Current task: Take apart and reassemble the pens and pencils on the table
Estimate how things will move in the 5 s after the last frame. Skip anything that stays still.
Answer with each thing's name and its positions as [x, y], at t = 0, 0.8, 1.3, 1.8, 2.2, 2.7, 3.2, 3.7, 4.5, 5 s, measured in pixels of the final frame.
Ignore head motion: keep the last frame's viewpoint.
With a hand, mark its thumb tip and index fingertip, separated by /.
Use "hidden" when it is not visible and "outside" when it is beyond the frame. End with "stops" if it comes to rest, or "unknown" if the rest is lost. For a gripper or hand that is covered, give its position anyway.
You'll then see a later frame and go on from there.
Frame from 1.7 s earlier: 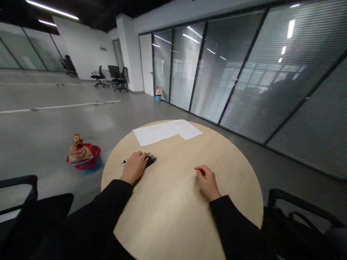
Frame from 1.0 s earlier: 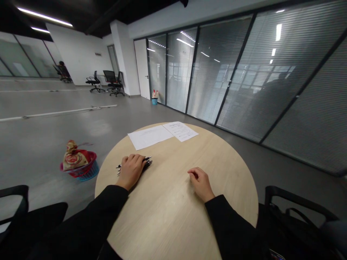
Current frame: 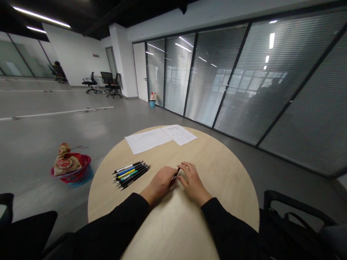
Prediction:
left hand: [177, 177]/[178, 178] [170, 173]/[169, 172] [170, 172]/[168, 171] [169, 171]/[168, 171] [170, 171]/[169, 171] [170, 172]/[169, 171] [169, 171]/[169, 171] [170, 172]/[169, 171] [170, 171]/[168, 171] [170, 172]/[168, 176]
right hand: [180, 176]/[177, 167] [191, 174]/[187, 172] [193, 172]/[190, 170] [193, 171]/[193, 171] [195, 170]/[193, 173] [195, 170]/[195, 175] [196, 170]/[196, 178] [196, 169]/[197, 177] [192, 172]/[190, 169] [192, 174]/[189, 173]

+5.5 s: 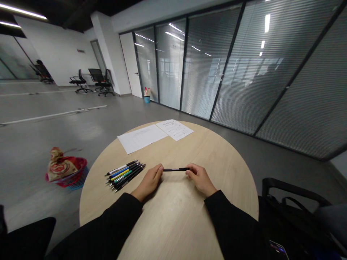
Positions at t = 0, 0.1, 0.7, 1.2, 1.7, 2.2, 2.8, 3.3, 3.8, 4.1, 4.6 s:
black click pen: [176, 170] [176, 170] [178, 170] [178, 168] [179, 168] [179, 168] [183, 166] [182, 167] [185, 165] [196, 159] [189, 167]
thin ink refill: hidden hidden hidden hidden hidden hidden hidden [166, 167] [169, 167] [166, 161] [174, 169]
left hand: [165, 167]/[161, 176] [164, 167]/[159, 178] [166, 168]/[164, 179] [167, 170]/[166, 169] [167, 169]/[165, 173] [165, 167]/[163, 174] [164, 174]/[165, 174] [165, 172]/[166, 167] [164, 169]/[164, 171] [159, 165]/[159, 168] [166, 171]/[166, 173]
right hand: [187, 172]/[184, 171] [187, 173]/[184, 172] [189, 171]/[184, 170] [190, 170]/[185, 169] [190, 170]/[185, 169] [190, 170]/[186, 169] [193, 169]/[188, 167] [192, 169]/[188, 168] [197, 167]/[193, 165] [205, 163]/[201, 161] [197, 172]/[193, 169]

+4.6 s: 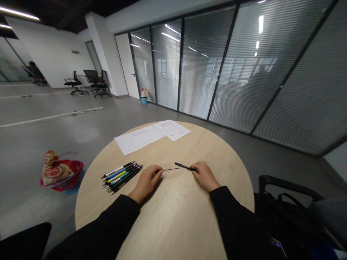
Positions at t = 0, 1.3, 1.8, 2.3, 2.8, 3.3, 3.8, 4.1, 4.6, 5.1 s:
thin ink refill: [171, 169] [177, 169] [177, 169] [177, 169] [178, 172] [177, 176] [176, 172] [163, 162] [164, 164] [167, 167]
left hand: [163, 171]/[163, 174] [158, 170]/[158, 172] [156, 168]/[156, 171] [161, 169]/[159, 172] [169, 173]/[173, 172] [171, 174]/[171, 176] [166, 174]/[169, 176] [158, 168]/[160, 166] [157, 169]/[161, 168] [159, 170]/[163, 169]

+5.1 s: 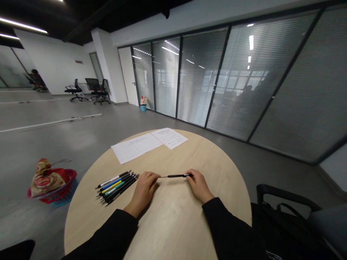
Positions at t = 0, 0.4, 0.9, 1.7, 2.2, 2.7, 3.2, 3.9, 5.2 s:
left hand: [156, 180]/[161, 178] [160, 180]/[161, 174] [160, 179]/[161, 180] [160, 179]/[161, 183] [159, 177]/[159, 183] [157, 176]/[160, 175] [156, 183]/[156, 185] [154, 178]/[155, 180] [161, 181]/[161, 183]
right hand: [188, 177]/[185, 177] [183, 178]/[180, 178] [184, 179]/[181, 178] [184, 181]/[180, 181] [184, 181]/[180, 180] [185, 180]/[181, 180] [187, 179]/[183, 178] [185, 180]/[182, 180] [183, 182]/[180, 182]

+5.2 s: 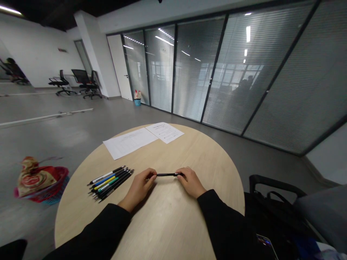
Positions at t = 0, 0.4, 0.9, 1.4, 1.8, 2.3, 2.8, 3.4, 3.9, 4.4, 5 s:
left hand: [156, 175]/[156, 178] [154, 176]/[157, 169] [156, 179]/[156, 184] [153, 173]/[153, 177] [152, 171]/[149, 182] [155, 172]/[149, 184] [156, 172]/[151, 184] [154, 172]/[153, 180] [157, 174]/[155, 179] [158, 177]/[156, 173] [159, 177]/[156, 175]

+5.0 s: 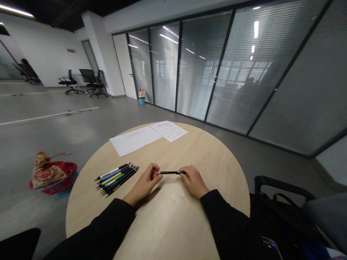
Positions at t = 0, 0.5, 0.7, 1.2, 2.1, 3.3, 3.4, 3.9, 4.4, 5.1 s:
black click pen: [172, 173] [172, 173] [172, 173] [163, 176] [164, 174] [164, 173] [163, 172] [164, 175] [195, 160] [194, 160]
left hand: [163, 174]/[160, 172] [161, 170]/[156, 182] [162, 171]/[157, 181] [155, 166]/[154, 172] [166, 177]/[166, 176] [166, 176]/[165, 178] [165, 175]/[164, 177] [165, 174]/[162, 174] [150, 171]/[150, 171] [135, 169]/[134, 168]
right hand: [181, 174]/[178, 174] [182, 174]/[178, 174] [181, 174]/[178, 174] [171, 188]/[163, 180] [164, 193]/[161, 195] [165, 194]/[162, 195] [166, 194]/[162, 194] [171, 184]/[170, 182] [201, 165]/[201, 166] [200, 164]/[199, 161]

